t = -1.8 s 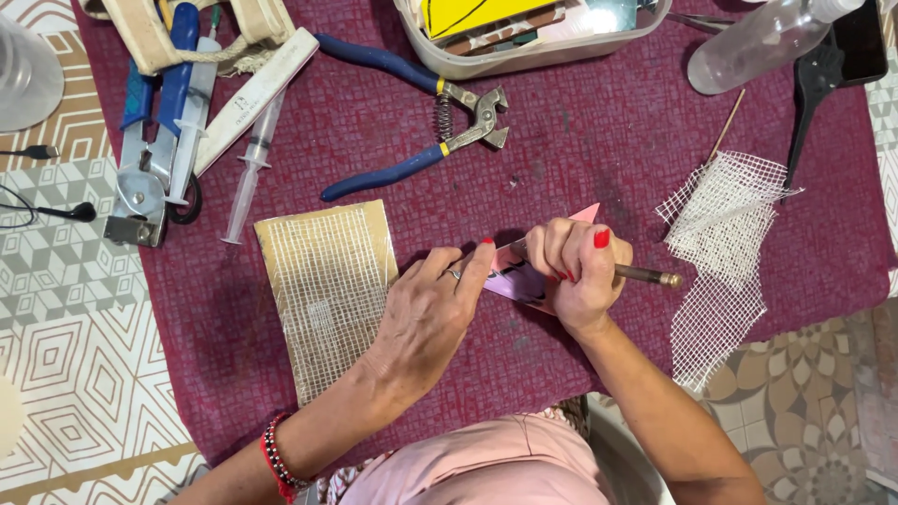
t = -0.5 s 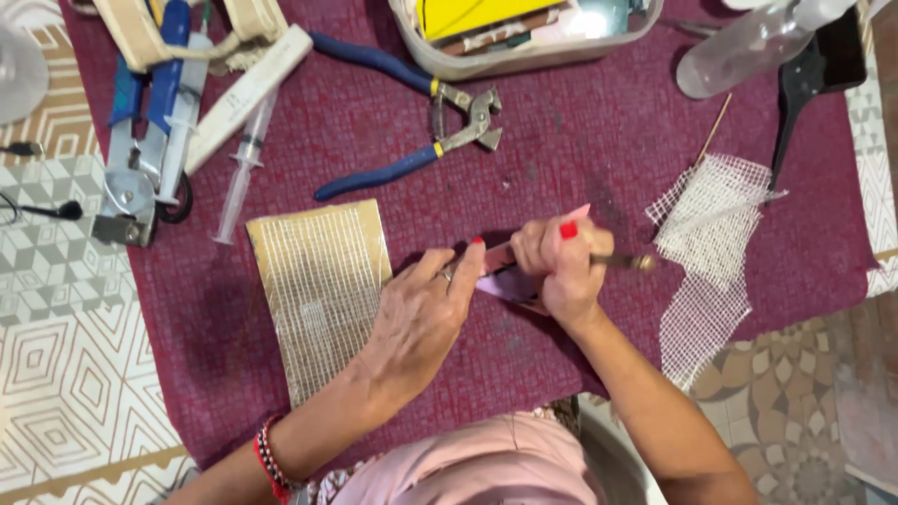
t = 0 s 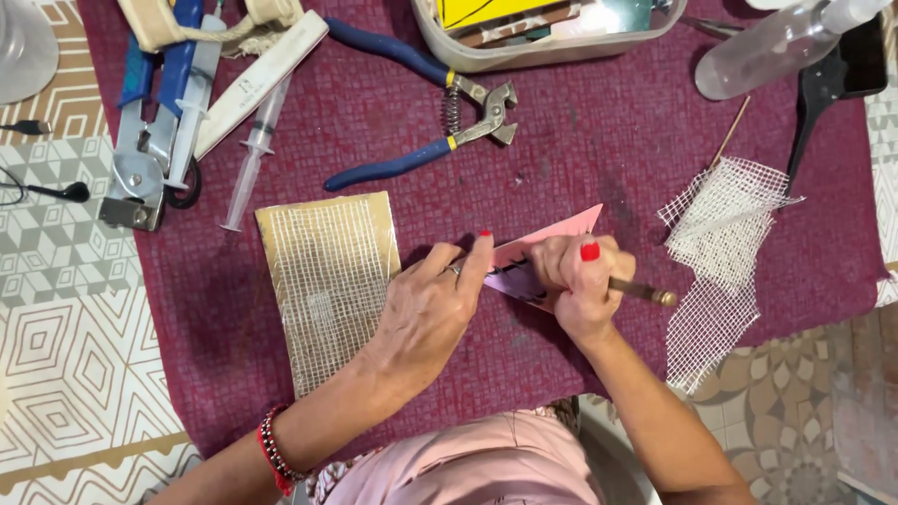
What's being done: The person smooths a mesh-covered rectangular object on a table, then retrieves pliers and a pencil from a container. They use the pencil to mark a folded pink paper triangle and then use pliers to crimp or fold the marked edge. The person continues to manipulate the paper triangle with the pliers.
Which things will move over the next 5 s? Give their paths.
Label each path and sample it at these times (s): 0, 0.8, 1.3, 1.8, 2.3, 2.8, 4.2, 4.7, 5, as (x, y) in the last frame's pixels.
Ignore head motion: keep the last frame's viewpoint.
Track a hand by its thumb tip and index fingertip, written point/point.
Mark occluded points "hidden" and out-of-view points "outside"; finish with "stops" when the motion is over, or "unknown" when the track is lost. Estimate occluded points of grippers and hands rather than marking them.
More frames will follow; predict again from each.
pen-shaped tile cutter with brass end: (623, 286) (642, 335) (639, 382) (553, 171) (573, 156) (581, 155) (615, 138) stops
tall translucent plastic container: (20, 53) (20, 53) (20, 53) (20, 53) (20, 53) (20, 53) (20, 53) outside outside
pink and purple triangular tile: (519, 264) (538, 260) (541, 254) (538, 259) (530, 257) stops
left hand: (463, 276)/(483, 240) (458, 278)/(480, 232) (461, 273)/(480, 238) (458, 282)/(479, 244) (413, 254)/(442, 208) (401, 255)/(434, 205) unknown
right hand: (592, 242)/(581, 288) (625, 290)/(597, 328) (623, 344)/(599, 372) (580, 179)/(578, 165) (579, 163)/(570, 136) (612, 156)/(591, 127) (21, 141)/outside outside outside

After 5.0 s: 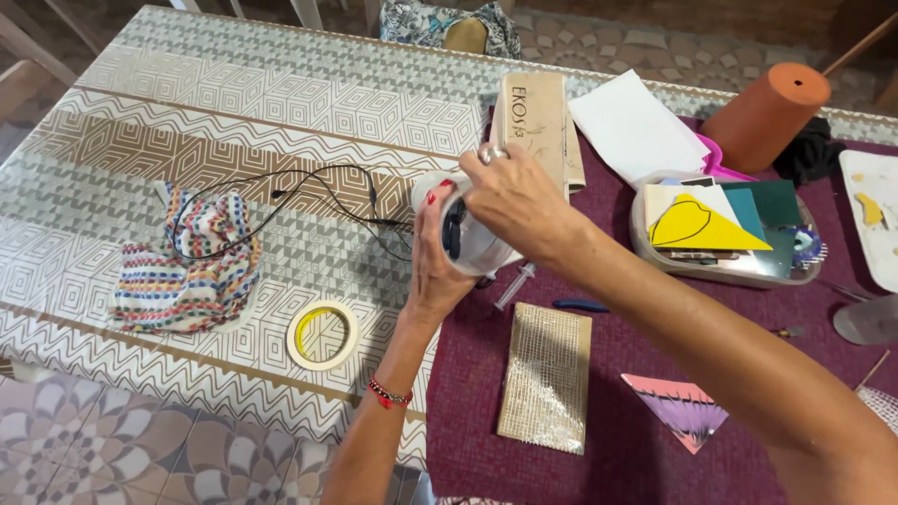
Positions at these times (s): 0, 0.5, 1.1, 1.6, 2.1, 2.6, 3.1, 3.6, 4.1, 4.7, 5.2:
tall translucent plastic container: (466, 227) (456, 219) (436, 130) (433, 164) stops
blue-handled flat-jaw pliers: hidden hidden (664, 67) (755, 288) (637, 442) (731, 488) (818, 478) (807, 497) outside outside outside
pink and purple triangular tile: (683, 408) (683, 408) (683, 408) (683, 408) (683, 408) (683, 408) (686, 410) (682, 415) (682, 381) (698, 403) (697, 407)
left hand: (500, 245)/(440, 195) (500, 254)/(444, 196) (476, 145)/(384, 72) (533, 238)/(457, 198) (631, 403)/(593, 353) outside/(759, 445) (704, 441)/(670, 375) (689, 420)/(684, 405) (678, 367)/(666, 357) (695, 389)/(686, 379) (695, 392)/(688, 382)
right hand: (486, 192)/(485, 200) (462, 200)/(460, 196) outside outside outside outside outside outside outside outside outside

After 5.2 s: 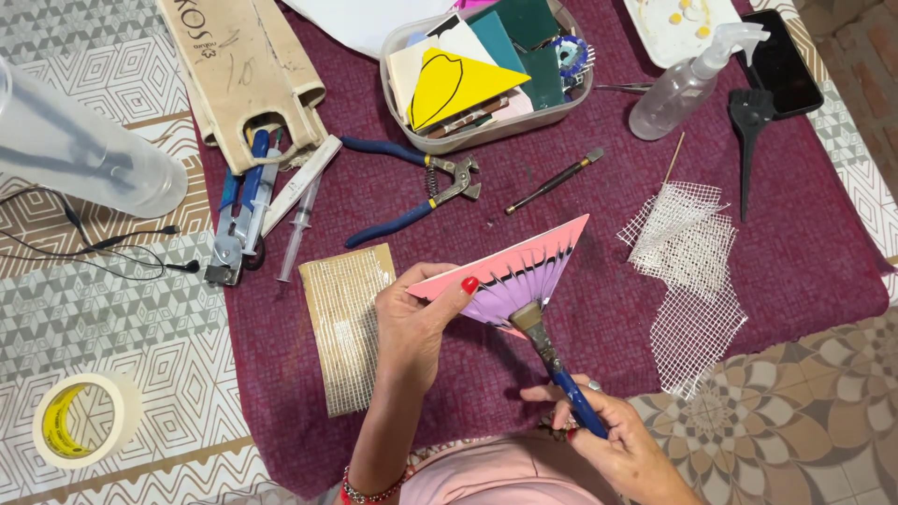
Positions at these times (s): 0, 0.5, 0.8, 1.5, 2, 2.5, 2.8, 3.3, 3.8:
blue-handled flat-jaw pliers: (558, 370) (563, 364) (567, 375) stops
pink and purple triangular tile: (514, 281) (517, 279) (520, 291) (520, 294) (522, 297) (526, 300) (525, 295) stops
left hand: (473, 284)/(465, 276) (478, 291)/(470, 283) (481, 299)/(476, 292) (486, 299)/(482, 293) (490, 303)/(484, 297) (496, 305)/(491, 298) (511, 315)/(509, 302) (511, 315)/(512, 307) (502, 313)/(495, 340)
right hand: (568, 429)/(559, 432) (576, 416)/(571, 372) (582, 435)/(588, 421) (588, 442)/(590, 425) (590, 442)/(593, 429) (592, 446)/(589, 432) (597, 434)/(577, 392) (618, 441)/(595, 351) (608, 438)/(582, 358)

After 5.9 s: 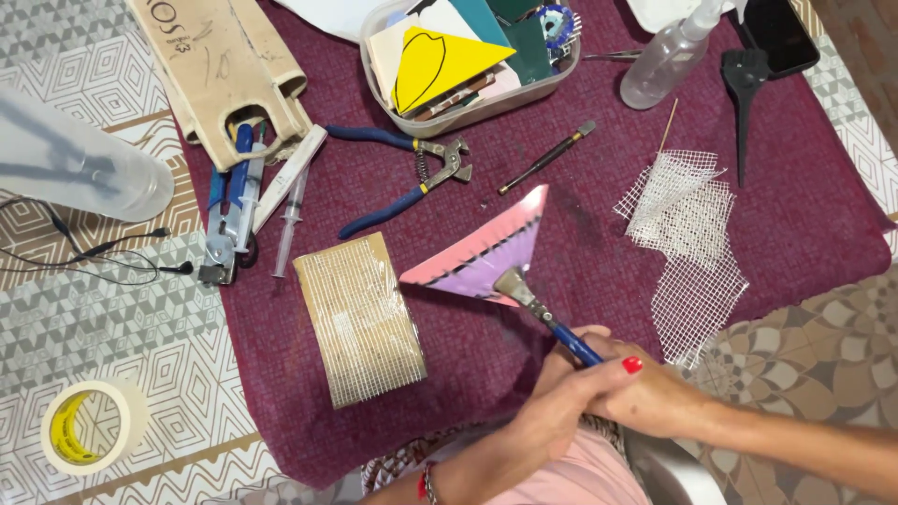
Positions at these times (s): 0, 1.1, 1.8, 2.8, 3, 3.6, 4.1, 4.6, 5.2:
blue-handled flat-jaw pliers: (558, 330) (551, 310) (547, 312) (588, 351) (576, 360) (568, 325) (560, 322) stops
pink and purple triangular tile: (491, 255) (490, 256) (486, 258) (509, 240) stops
left hand: (628, 362)/(612, 336) (605, 318)/(615, 332) (604, 322)/(611, 340) (451, 270)/(461, 255) (430, 268)/(449, 263) (435, 261)/(447, 269) (451, 268)/(459, 262) (449, 269)/(454, 257) (456, 270)/(460, 261)
right hand: (621, 353)/(619, 355) (583, 346)/(586, 340) (583, 380)/(581, 367) (605, 375)/(555, 361) (608, 414)/(558, 370) (603, 368)/(560, 320) (600, 366)/(552, 307) (595, 361)/(549, 308) (599, 359)/(552, 306)

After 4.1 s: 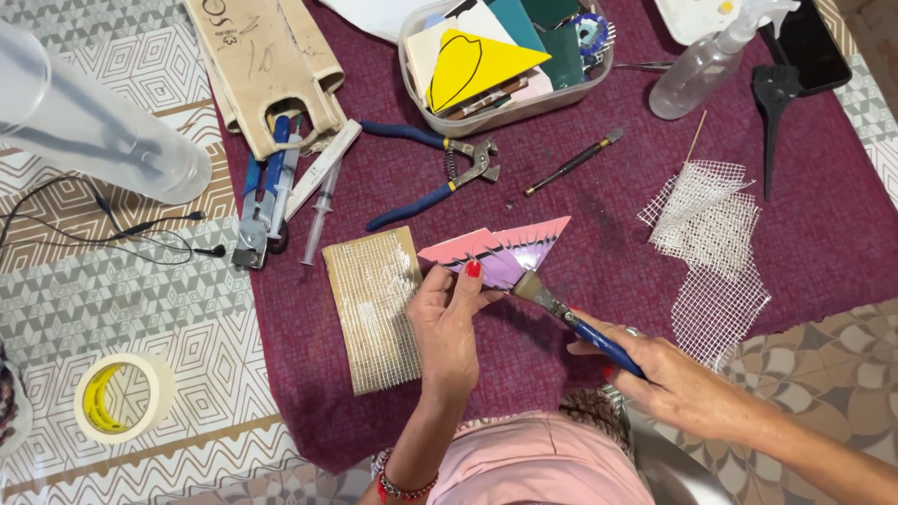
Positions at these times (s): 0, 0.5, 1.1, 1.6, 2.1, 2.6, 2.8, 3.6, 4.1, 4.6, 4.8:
pink and purple tile shard with pink tip: (485, 264) (486, 264) (489, 265) (490, 266) (493, 267) (495, 268) (499, 269) stops
left hand: (475, 267)/(482, 261) (473, 267)/(477, 256) (479, 269)/(483, 261) (482, 269)/(485, 264) (484, 266)/(488, 256) (487, 267)/(491, 256) (490, 268)/(499, 267) (628, 337)/(629, 338) (624, 339)/(626, 350) stops
right hand: (617, 371)/(570, 310) (612, 365)/(568, 311) (615, 364)/(570, 310) (602, 362)/(569, 315) (605, 362)/(571, 319) (600, 363)/(612, 365) (605, 373)/(608, 365) (588, 387)/(573, 373) (592, 398)/(582, 392) (598, 402)/(592, 404) (600, 403)/(596, 408)

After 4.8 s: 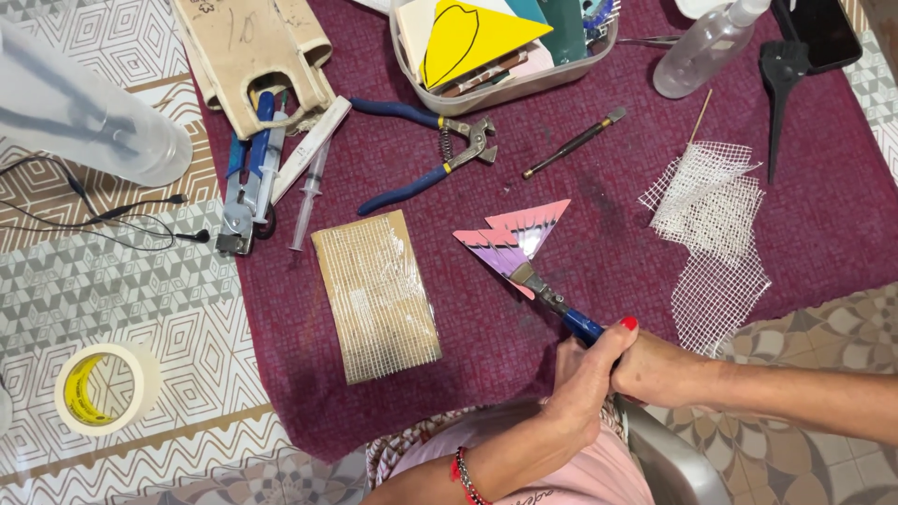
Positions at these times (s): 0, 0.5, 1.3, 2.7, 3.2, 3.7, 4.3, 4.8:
blue-handled flat-jaw pliers: (567, 314) (600, 342) (612, 377) (634, 209) stops
pink and purple tile shard with pink tip: (500, 257) (508, 259) (511, 279) (494, 263) (448, 251) (476, 247) (488, 262) (500, 284)
narrow pink and purple tile shard: hidden hidden (473, 260) (564, 258) (555, 262) (541, 271) (550, 264) (553, 261)
left hand: (627, 324)/(625, 340) (583, 324)/(589, 322) (519, 289)/(533, 289) (486, 290)/(502, 277) (476, 282)/(472, 253) (529, 322)/(553, 292) (473, 262)/(490, 259) (471, 280)/(478, 275)
right hand: (599, 388)/(596, 394) (635, 390)/(620, 390) (670, 420)/(616, 379) (579, 250)/(586, 214) (581, 250)/(576, 215) (537, 249)/(523, 213) (581, 265)/(560, 237) (583, 262)/(571, 242)

